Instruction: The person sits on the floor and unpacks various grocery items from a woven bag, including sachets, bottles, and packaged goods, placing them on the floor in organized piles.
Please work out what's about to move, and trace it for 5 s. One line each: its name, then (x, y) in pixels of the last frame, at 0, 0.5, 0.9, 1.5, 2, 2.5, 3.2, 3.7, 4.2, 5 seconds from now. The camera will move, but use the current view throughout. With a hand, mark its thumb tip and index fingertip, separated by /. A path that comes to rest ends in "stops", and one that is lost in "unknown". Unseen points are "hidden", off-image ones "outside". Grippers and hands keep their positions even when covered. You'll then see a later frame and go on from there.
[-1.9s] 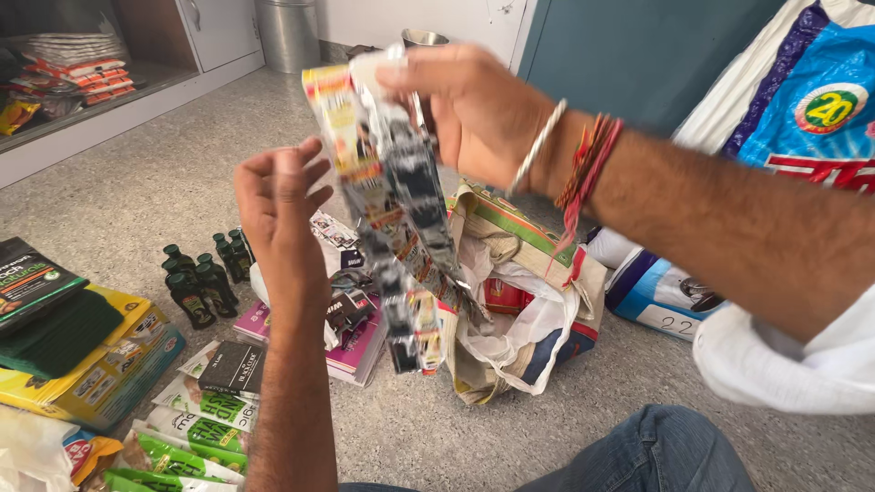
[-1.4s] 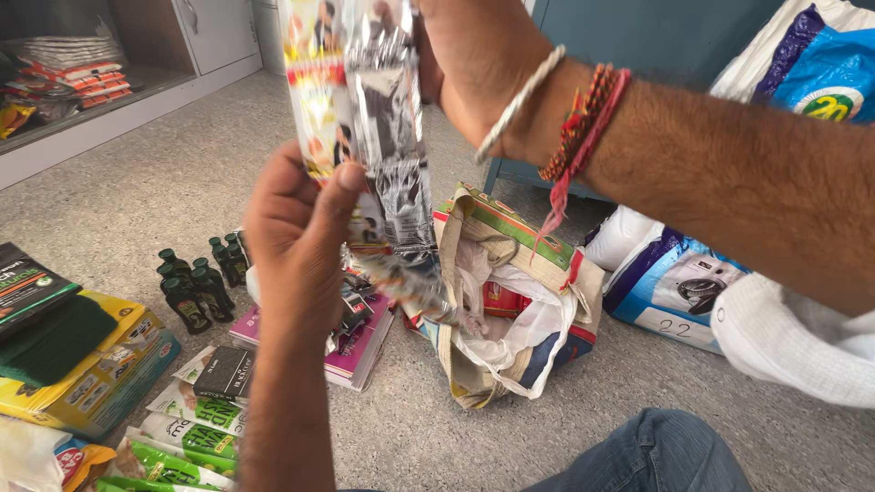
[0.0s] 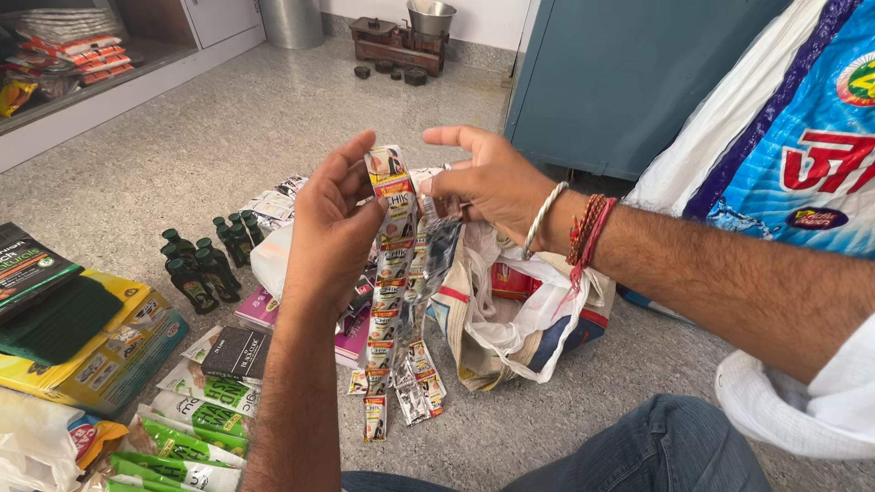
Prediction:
bunch of yellow and silver shampoo sachet strips: (403, 280) (407, 292) (409, 299) (404, 287) (406, 250) (400, 247) (392, 263) (393, 267) (394, 254) (403, 217)
left hand: (387, 202)/(374, 139) (387, 190)/(386, 171) (389, 211)/(400, 175) (390, 189)/(396, 154) (369, 165)/(370, 109) (363, 143)/(361, 100) (362, 159)/(346, 127) (366, 162)/(348, 144) (408, 206)/(387, 160) (414, 243)/(414, 236)
right hand: (424, 185)/(422, 140) (418, 201)/(418, 146) (414, 212)/(418, 167) (419, 212)/(401, 163) (409, 131)/(410, 70) (393, 107)/(380, 56) (400, 164)/(400, 147) (402, 172)/(387, 156) (396, 136)/(396, 131) (426, 38)/(419, 32)

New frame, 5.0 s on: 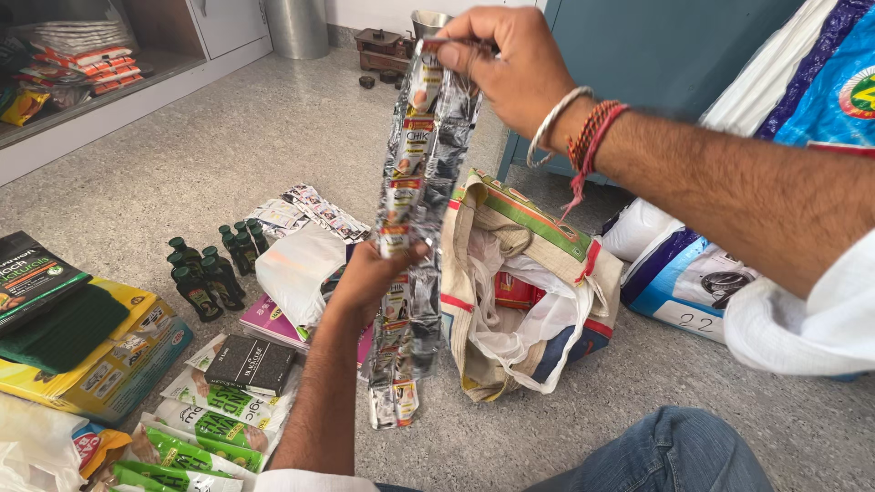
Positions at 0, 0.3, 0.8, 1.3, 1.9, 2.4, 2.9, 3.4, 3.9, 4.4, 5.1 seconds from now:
bunch of yellow and silver shampoo sachet strips: (414, 225) (403, 272) (411, 269) (422, 282) (449, 299) (473, 245) (484, 219) (467, 302) (453, 277) (429, 263) (420, 257)
left hand: (424, 251)/(423, 244) (381, 236)/(382, 230) (392, 225)/(401, 220) (380, 217)/(401, 213) (428, 225)/(449, 234) (475, 260)/(481, 265) (459, 240)/(499, 246) (430, 218)/(480, 239) (449, 236)/(461, 234) (422, 234)/(430, 223) (424, 231)/(410, 220)
right hand: (440, 53)/(433, 47) (463, 194)/(451, 194) (438, 288)/(437, 228) (413, 290)/(406, 273) (443, 251)/(432, 248) (471, 211)/(469, 194) (481, 175)/(489, 147) (480, 244)/(473, 240) (491, 243)/(483, 222) (481, 259)/(473, 277) (486, 256)/(471, 261)

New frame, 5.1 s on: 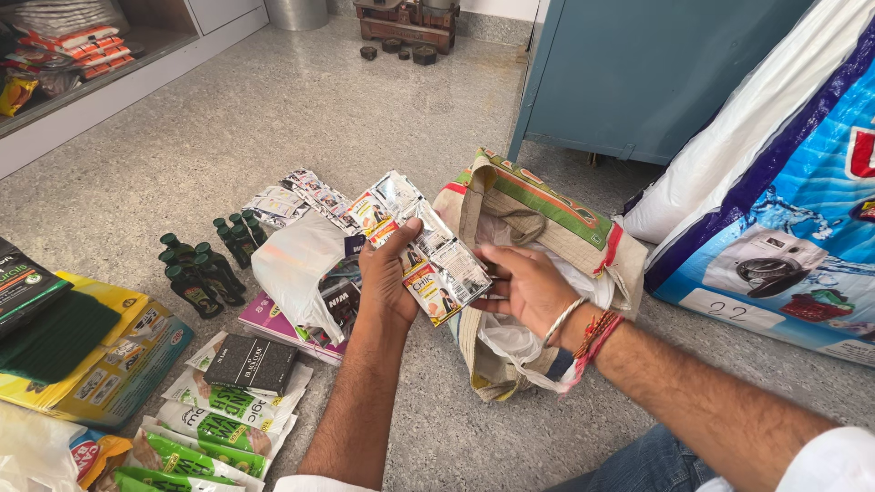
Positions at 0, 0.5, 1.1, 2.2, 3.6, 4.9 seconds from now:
bunch of yellow and silver shampoo sachet strips: (418, 249) (406, 251) (403, 241) (359, 188) stops
thin white plastic carrier bag: (520, 339) (520, 339) (520, 339) (520, 339) (530, 281) (510, 295)
woven shopping bag with green stripe: (539, 271) (539, 271) (539, 271) (539, 271) (533, 271) (554, 259)
left hand: (416, 225)/(401, 212) (375, 226)/(368, 221) (374, 228)/(373, 225) (363, 208)/(336, 196) (492, 310)/(496, 268) (471, 261)/(433, 224)
right hand: (487, 252)/(471, 257) (445, 254)/(437, 245) (412, 234)/(412, 229) (392, 203)/(387, 201) (528, 266)/(532, 241) (534, 277)/(542, 258)

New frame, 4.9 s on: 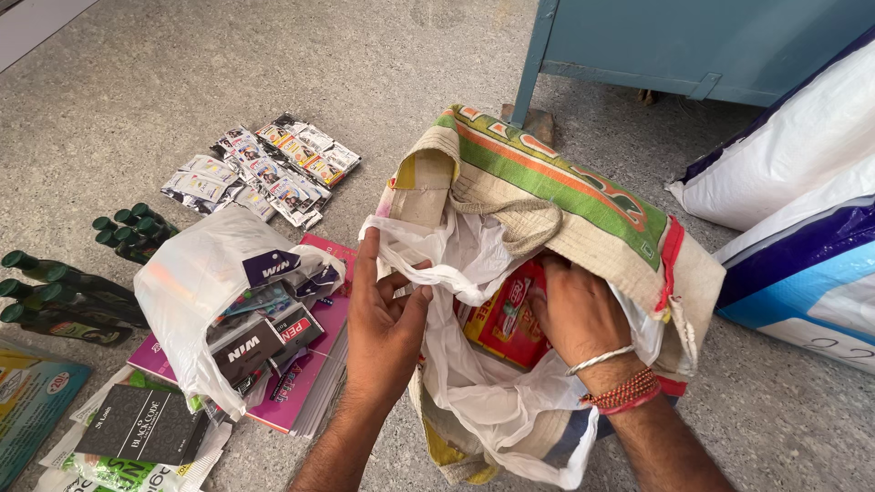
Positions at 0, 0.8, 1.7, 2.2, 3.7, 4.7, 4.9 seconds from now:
red toothpaste multipack: (509, 317) (588, 318) (521, 385) (462, 274) (426, 314) (403, 296) (400, 294)
thin white plastic carrier bag: (479, 362) (512, 321) (583, 328) stops
left hand: (425, 292)/(370, 228) (426, 314)/(390, 245) (325, 374)/(338, 327) (312, 328)/(350, 299) (380, 311)/(383, 281) (335, 290)/(356, 265) (331, 289)/(353, 265)
right hand: (536, 296)/(550, 269) (629, 281)/(649, 238) (832, 330)/(806, 199) (604, 251)/(581, 235) (469, 311)/(468, 255) (471, 310)/(454, 283) (471, 310)/(456, 285)

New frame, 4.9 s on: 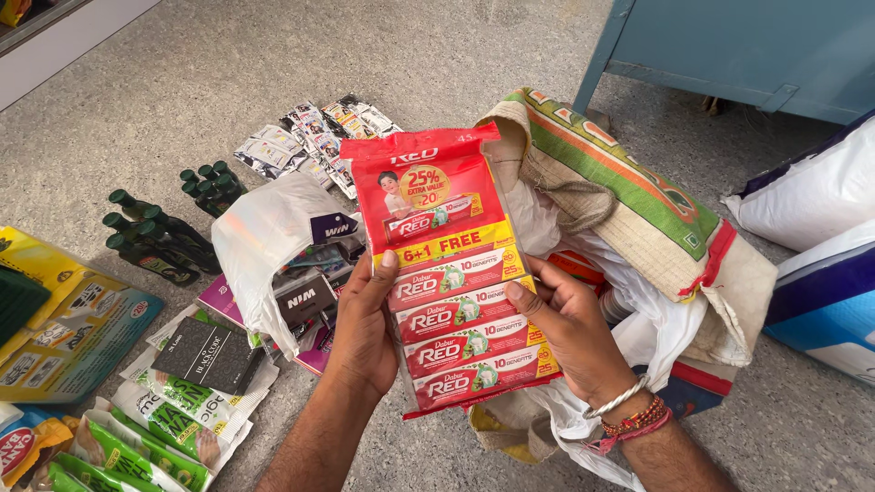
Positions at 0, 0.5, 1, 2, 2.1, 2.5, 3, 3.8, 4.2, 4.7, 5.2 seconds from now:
red toothpaste multipack: (448, 268) (410, 232) (409, 260) (419, 269) (414, 267) (417, 248) (394, 250) (342, 157) (395, 27) (427, 116) (427, 116)
left hand: (389, 253)/(408, 236) (349, 240)/(364, 219) (238, 196)/(271, 188) (272, 211)/(288, 222) (266, 204)/(286, 213) (218, 211)/(273, 193) (272, 217)/(317, 197) (290, 189)/(312, 163) (286, 186)/(302, 170) (304, 192)/(315, 178) (475, 251)/(470, 213)
right hand: (516, 288)/(501, 266) (514, 286)/(491, 264) (527, 295)/(513, 271) (548, 263)/(522, 256) (547, 263)/(521, 256) (554, 262)/(525, 253) (488, 306)/(482, 279) (371, 167)/(383, 150) (397, 30)/(415, 23) (412, 170)/(430, 155) (497, 291)/(497, 255)

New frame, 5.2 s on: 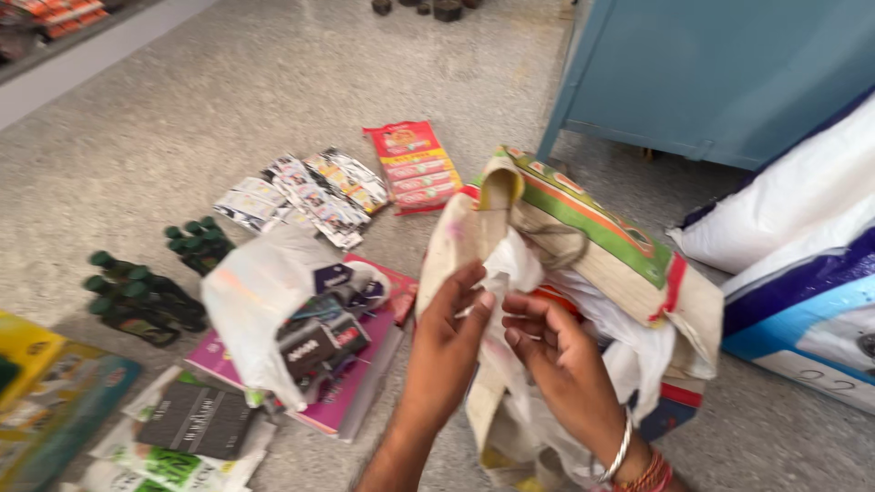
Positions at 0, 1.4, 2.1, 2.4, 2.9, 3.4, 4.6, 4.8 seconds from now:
clear red-lidded jar of small white tubs: hidden hidden (614, 328) (612, 333) (616, 320) (558, 322) (543, 317) (539, 324)
thin white plastic carrier bag: (547, 348) (566, 375) (625, 387) (613, 389) (600, 401) (604, 407) stops
left hand: (491, 300)/(479, 264) (457, 305)/(458, 314) (524, 322)/(515, 263) (510, 324)/(494, 264) (480, 326)/(468, 284) (443, 308)/(465, 301) (541, 382)/(461, 270) (541, 380)/(466, 273)
right hand: (510, 334)/(506, 300) (573, 343)/(578, 296) (614, 348)/(638, 311) (615, 358)/(643, 333) (654, 329)/(682, 265) (653, 313)/(658, 270) (623, 310)/(608, 252) (621, 295)/(594, 267)

